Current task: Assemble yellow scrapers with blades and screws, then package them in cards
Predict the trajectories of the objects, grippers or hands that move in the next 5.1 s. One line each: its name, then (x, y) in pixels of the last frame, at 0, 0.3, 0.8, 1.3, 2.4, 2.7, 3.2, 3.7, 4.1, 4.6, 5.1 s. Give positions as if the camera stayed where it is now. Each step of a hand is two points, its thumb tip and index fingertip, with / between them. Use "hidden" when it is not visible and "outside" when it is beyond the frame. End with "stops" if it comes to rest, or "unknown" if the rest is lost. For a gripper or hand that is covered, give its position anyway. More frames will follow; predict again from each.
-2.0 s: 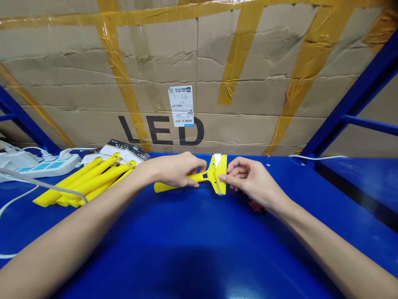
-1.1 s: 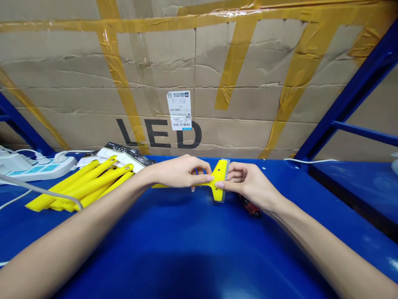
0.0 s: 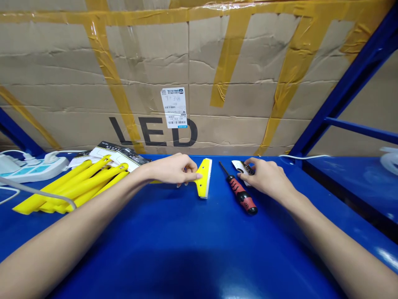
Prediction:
yellow scraper with blade: (200, 179) (191, 175) (186, 177) (194, 186) (188, 178) (187, 178) (185, 183) (173, 178) (171, 181) (174, 181) (182, 187)
left hand: (203, 179)/(187, 182) (192, 176)/(179, 178) (188, 178)/(175, 179) (198, 184)/(184, 188) (200, 175)/(187, 183) (200, 175)/(184, 183) (195, 181)/(179, 186) (179, 177)/(164, 180) (178, 180)/(163, 182) (184, 182)/(169, 183) (190, 187)/(174, 186)
right hand: (240, 172)/(245, 166) (223, 171)/(220, 170) (216, 176)/(209, 177) (211, 173)/(209, 175) (218, 178)/(201, 172) (213, 177)/(199, 172) (210, 175)/(200, 173) (212, 173)/(204, 174) (214, 175)/(204, 179) (216, 176)/(211, 180) (213, 170)/(210, 173)

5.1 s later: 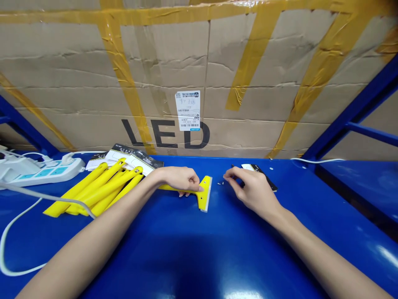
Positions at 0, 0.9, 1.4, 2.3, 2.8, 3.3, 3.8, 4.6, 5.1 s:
yellow scraper with blade: (199, 194) (188, 187) (187, 184) (202, 184) (202, 184) (212, 179) (206, 182) (206, 174) (181, 193)
left hand: (208, 194)/(191, 193) (208, 187)/(195, 191) (206, 182)/(195, 190) (216, 183)/(200, 188) (217, 181)/(201, 186) (202, 198)/(225, 189) (189, 191)/(220, 191) (192, 186)/(210, 184) (194, 178)/(192, 170)
right hand: (229, 177)/(226, 180) (209, 198)/(206, 202) (212, 200)/(202, 199) (210, 188)/(211, 191) (212, 186)/(213, 192) (216, 184)/(218, 189) (215, 184)/(217, 193) (226, 177)/(223, 181) (229, 187)/(221, 187)

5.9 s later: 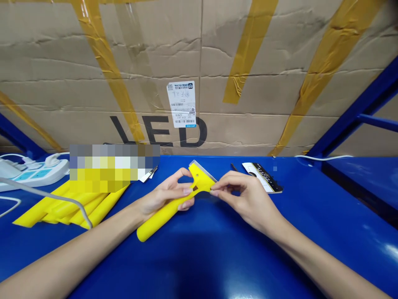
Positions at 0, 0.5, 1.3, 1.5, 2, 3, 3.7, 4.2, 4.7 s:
yellow scraper with blade: (177, 203) (173, 202) (178, 203) (183, 215) (184, 216) (178, 200) (174, 198) (174, 199) (179, 201)
red and black screwdriver: (234, 168) hidden hidden hidden hidden (253, 194) (248, 171) (247, 172) (251, 173)
small metal screw: (211, 190) (207, 184) (211, 186) (214, 189) (222, 199) (204, 172) hidden hidden hidden
left hand: (193, 191)/(194, 177) (190, 186)/(189, 174) (197, 189)/(196, 178) (203, 197)/(203, 185) (205, 203)/(202, 189) (190, 180)/(189, 166) (184, 176)/(180, 164) (186, 176)/(182, 164) (196, 180)/(188, 168)
right hand: (210, 190)/(211, 191) (210, 185)/(216, 172) (222, 183)/(214, 186) (211, 184)/(208, 185) (206, 190)/(215, 172) (248, 195)/(255, 189) (241, 172)/(239, 170) (244, 179)/(239, 169) (267, 164)/(261, 165)

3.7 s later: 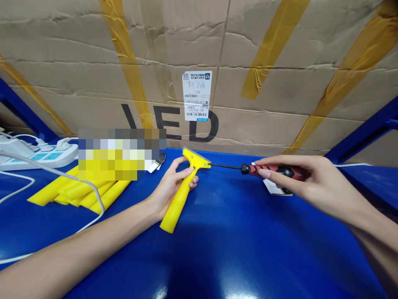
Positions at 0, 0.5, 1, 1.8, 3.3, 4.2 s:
red and black screwdriver: (264, 170) (263, 171) (266, 172) (261, 172) (259, 176) (259, 176)
left hand: (195, 169)/(190, 157) (197, 170)/(192, 158) (207, 175)/(199, 162) (205, 174)/(195, 164) stops
right hand: (258, 171)/(253, 169) (259, 177)/(253, 168) (289, 164)/(279, 165) (280, 167)/(276, 162) (283, 163)/(281, 168) (277, 168)/(274, 165)

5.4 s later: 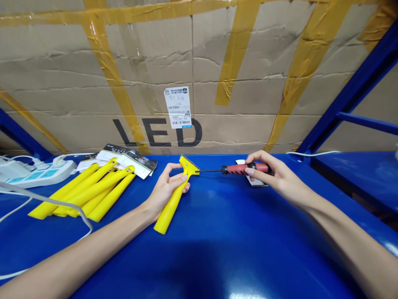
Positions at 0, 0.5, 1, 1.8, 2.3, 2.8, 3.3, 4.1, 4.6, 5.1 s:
red and black screwdriver: (236, 169) (235, 170) (235, 172) (244, 165) (241, 166) (240, 165) (233, 167) (234, 168) (233, 168) (230, 169)
right hand: (243, 167)/(247, 165) (246, 163)/(250, 164) (243, 165)/(249, 167) (250, 164)/(257, 162) (249, 166)/(256, 162) (248, 165)/(252, 163) (249, 163)/(247, 162) (252, 154)/(252, 162) (248, 155)/(246, 161) (245, 159)/(244, 157)

